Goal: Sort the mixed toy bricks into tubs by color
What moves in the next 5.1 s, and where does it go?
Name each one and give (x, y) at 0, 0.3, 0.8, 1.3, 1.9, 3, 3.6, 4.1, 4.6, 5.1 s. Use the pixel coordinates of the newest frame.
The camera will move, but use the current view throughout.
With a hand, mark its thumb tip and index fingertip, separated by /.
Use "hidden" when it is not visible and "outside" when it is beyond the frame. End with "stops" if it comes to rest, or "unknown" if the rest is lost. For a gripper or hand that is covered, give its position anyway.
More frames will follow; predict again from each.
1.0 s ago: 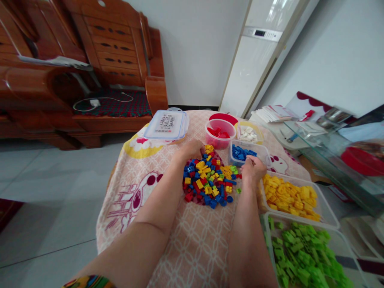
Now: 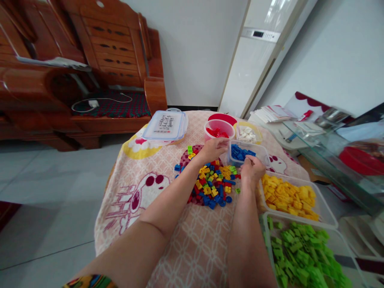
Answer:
left hand: (225, 149)/(232, 141) (224, 152)/(234, 152) (225, 153)/(235, 155) (225, 153)/(235, 155) (214, 148)/(221, 147) (227, 149)/(232, 143) (209, 156)/(214, 157) (206, 160)/(212, 159) (218, 152)/(221, 149) (214, 148)/(218, 144)
right hand: (248, 159)/(244, 155) (244, 154)/(242, 146) (240, 156)/(244, 148) (239, 156)/(240, 143) (255, 160)/(253, 155) (250, 161)/(249, 157) stops

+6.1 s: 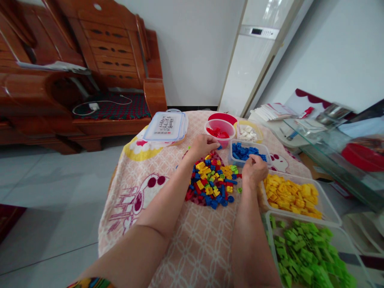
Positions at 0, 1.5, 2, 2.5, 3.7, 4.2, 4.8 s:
left hand: (219, 146)/(217, 149) (216, 155)/(219, 153) (228, 153)/(233, 149) (213, 167)/(214, 165) (229, 151)/(230, 147) (212, 158)/(216, 157) (214, 158)/(216, 160)

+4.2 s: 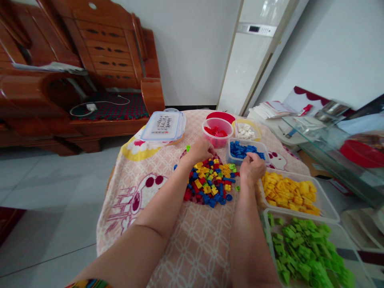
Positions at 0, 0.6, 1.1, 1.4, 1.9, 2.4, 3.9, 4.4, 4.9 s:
left hand: (210, 157)/(214, 156) (212, 157)/(214, 158) (229, 155)/(235, 148) (218, 166)/(222, 165) (216, 173)/(222, 172) (217, 174)/(221, 174) (232, 172)/(232, 172) (233, 154)/(235, 152) (231, 175)/(234, 175)

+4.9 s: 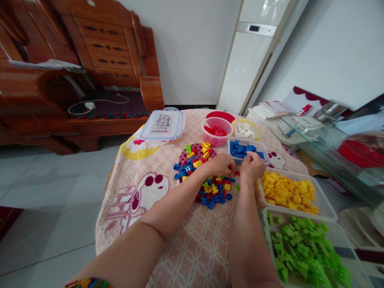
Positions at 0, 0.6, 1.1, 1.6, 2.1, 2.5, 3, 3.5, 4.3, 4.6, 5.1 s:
left hand: (231, 174)/(234, 175) (231, 176)/(231, 177) (229, 152)/(228, 155) (224, 146)/(226, 144) (187, 155)/(187, 155) (196, 157)/(190, 159) (193, 157)/(191, 156) (194, 152)/(197, 150) (202, 147)/(200, 150) (226, 147)/(228, 141) (208, 130)/(212, 126)

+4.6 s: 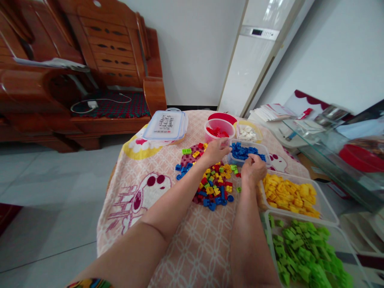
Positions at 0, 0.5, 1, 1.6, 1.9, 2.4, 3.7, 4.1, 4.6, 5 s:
small blue brick: hidden hidden hidden (191, 168) (204, 157) hidden hidden hidden hidden hidden
left hand: (228, 148)/(230, 143) (211, 132)/(215, 128) (148, 135)/(152, 136) (149, 145)/(157, 148) (154, 145)/(160, 147) (157, 142)/(162, 146) (158, 144)/(162, 146) stops
right hand: (250, 159)/(248, 155) (250, 160)/(248, 154) (245, 153)/(242, 149) (190, 172)/(187, 171) (203, 160)/(202, 156) (244, 154)/(243, 150) (196, 166)/(190, 166) (235, 152)/(233, 148) (210, 159)/(207, 161) (198, 170)/(198, 172)

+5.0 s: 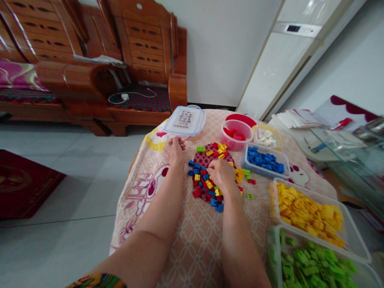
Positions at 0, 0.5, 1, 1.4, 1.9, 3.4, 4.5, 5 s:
blue brick: (191, 163) (191, 163) (191, 163) (191, 163) (191, 163) (233, 155) hidden hidden
right hand: (210, 169)/(209, 171) (210, 168)/(212, 169) (209, 169)/(210, 172) (211, 172)/(210, 172) (256, 154)/(259, 158) (234, 158)/(232, 155) (235, 155)/(232, 151) (201, 173)/(193, 171)

